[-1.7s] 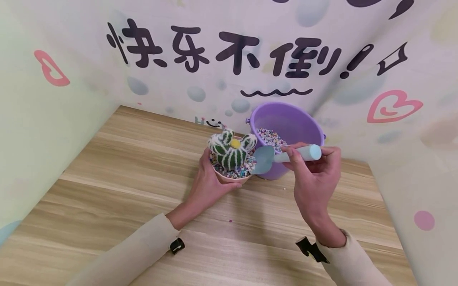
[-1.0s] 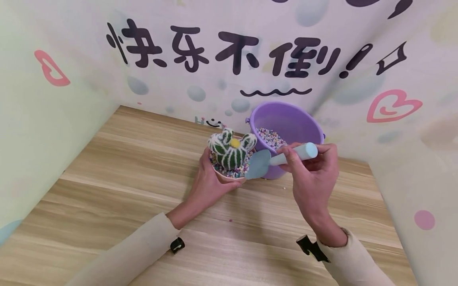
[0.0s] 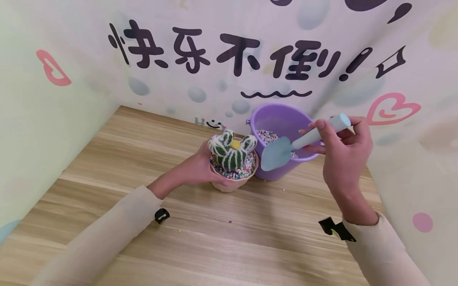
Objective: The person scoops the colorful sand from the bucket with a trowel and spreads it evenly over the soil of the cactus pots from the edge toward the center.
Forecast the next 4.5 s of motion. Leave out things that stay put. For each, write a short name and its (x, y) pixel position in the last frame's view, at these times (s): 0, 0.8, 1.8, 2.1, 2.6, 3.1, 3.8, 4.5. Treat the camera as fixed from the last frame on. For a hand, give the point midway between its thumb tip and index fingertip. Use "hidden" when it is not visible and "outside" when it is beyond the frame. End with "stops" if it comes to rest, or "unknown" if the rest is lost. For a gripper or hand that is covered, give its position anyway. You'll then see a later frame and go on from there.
light blue plastic trowel: (294, 146) (304, 122) (295, 119) (291, 118) (285, 118) (284, 119) (283, 120) (283, 125)
right hand: (324, 123) (337, 96) (315, 96) (308, 97) (293, 103) (293, 107) (293, 108) (290, 111)

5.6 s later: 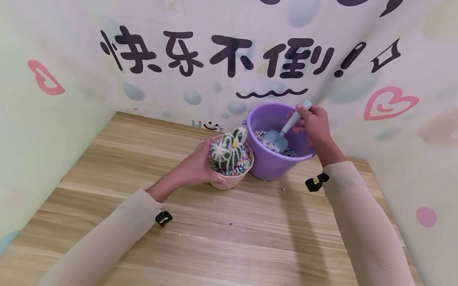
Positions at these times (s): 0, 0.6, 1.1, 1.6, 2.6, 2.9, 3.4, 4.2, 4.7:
light blue plastic trowel: (285, 130) (285, 132) (285, 129) (284, 130) (293, 120) (297, 120) (303, 124) (304, 136) (303, 144)
right hand: (294, 107) (296, 107) (298, 107) (298, 108) (313, 102) (320, 102) (328, 108) (331, 124) (333, 132)

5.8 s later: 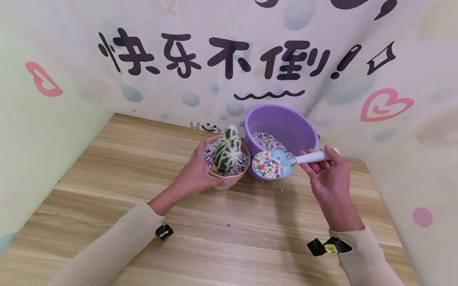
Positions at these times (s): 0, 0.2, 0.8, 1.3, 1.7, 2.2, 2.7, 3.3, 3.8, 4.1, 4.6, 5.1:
light blue plastic trowel: (296, 160) (294, 163) (284, 169) (278, 168) (275, 166) (273, 165) (272, 162) (271, 155) (284, 146) (293, 138) (301, 127) (299, 122)
right hand: (324, 146) (322, 149) (316, 158) (308, 158) (306, 156) (303, 153) (299, 150) (298, 134) (311, 118) (324, 108) (333, 101) (328, 98)

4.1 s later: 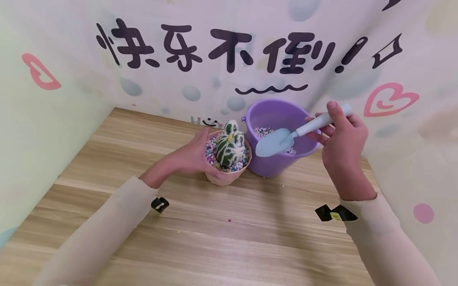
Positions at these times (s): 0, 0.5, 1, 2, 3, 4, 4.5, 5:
light blue plastic trowel: (296, 133) (304, 123) (303, 118) (294, 121) (280, 122) (285, 128) stops
right hand: (328, 103) (338, 96) (332, 93) (312, 98) (291, 105) (297, 105) (301, 104) (306, 103)

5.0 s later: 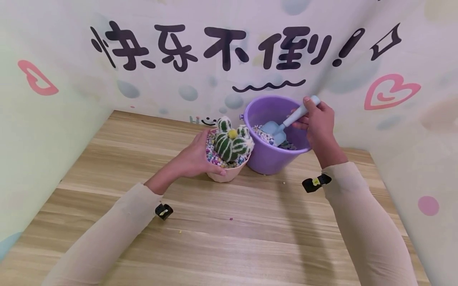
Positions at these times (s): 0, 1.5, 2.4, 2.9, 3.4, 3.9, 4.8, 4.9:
light blue plastic trowel: (285, 125) (303, 109) (313, 120) (309, 134) (304, 142) (300, 151) (293, 161) (292, 161)
left hand: (219, 150) (217, 151) (213, 151) (215, 152) (216, 154) (215, 156) stops
right hand: (304, 99) (333, 92) (346, 105) (342, 119) (335, 126) (331, 134) (327, 146) (326, 148)

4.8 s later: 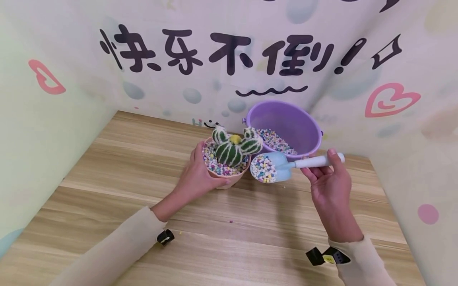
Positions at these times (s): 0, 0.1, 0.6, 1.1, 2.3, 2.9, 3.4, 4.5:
light blue plastic trowel: (295, 164) (293, 165) (286, 167) (281, 165) (276, 162) (272, 164) (267, 164) (271, 157)
right hand: (328, 151) (327, 152) (319, 155) (315, 154) (311, 150) (307, 152) (300, 148) (301, 132)

